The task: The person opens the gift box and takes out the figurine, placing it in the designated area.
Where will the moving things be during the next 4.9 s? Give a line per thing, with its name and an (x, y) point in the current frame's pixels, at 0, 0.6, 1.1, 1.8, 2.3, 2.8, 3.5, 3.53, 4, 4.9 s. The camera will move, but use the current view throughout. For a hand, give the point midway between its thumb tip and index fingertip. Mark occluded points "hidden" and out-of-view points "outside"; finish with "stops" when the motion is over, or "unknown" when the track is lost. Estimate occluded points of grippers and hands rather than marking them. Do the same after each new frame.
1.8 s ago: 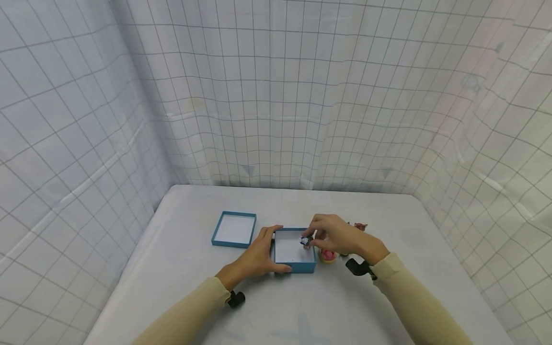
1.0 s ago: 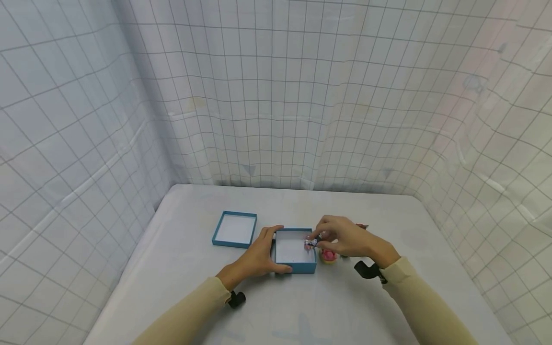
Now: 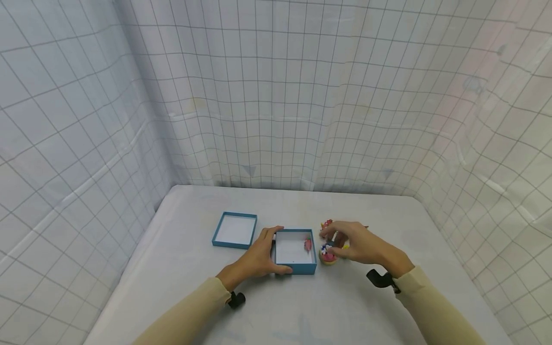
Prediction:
small dark blue and white figurine: (325, 248) (331, 252) (332, 262) (332, 269) stops
right hand: (316, 245) (322, 254) (321, 262) (321, 271) (321, 273) (321, 272) (321, 269) (321, 269) (319, 257) (298, 243)

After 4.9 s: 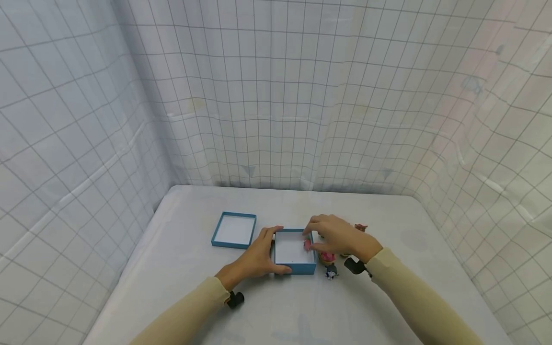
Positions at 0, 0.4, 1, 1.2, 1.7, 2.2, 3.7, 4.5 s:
right hand: (297, 243) (296, 244) (290, 246) (290, 245) (289, 247) (287, 246) (287, 238) (299, 240)

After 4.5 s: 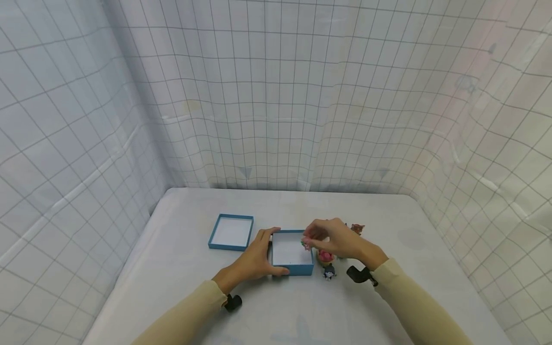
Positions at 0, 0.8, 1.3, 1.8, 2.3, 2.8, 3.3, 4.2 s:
small pink figurine: (306, 243) (321, 246) (331, 249) (339, 255) (344, 258) (346, 262) (347, 265) (347, 268)
right hand: (296, 241) (310, 247) (320, 251) (328, 255) (332, 259) (334, 264) (336, 267) (337, 270)

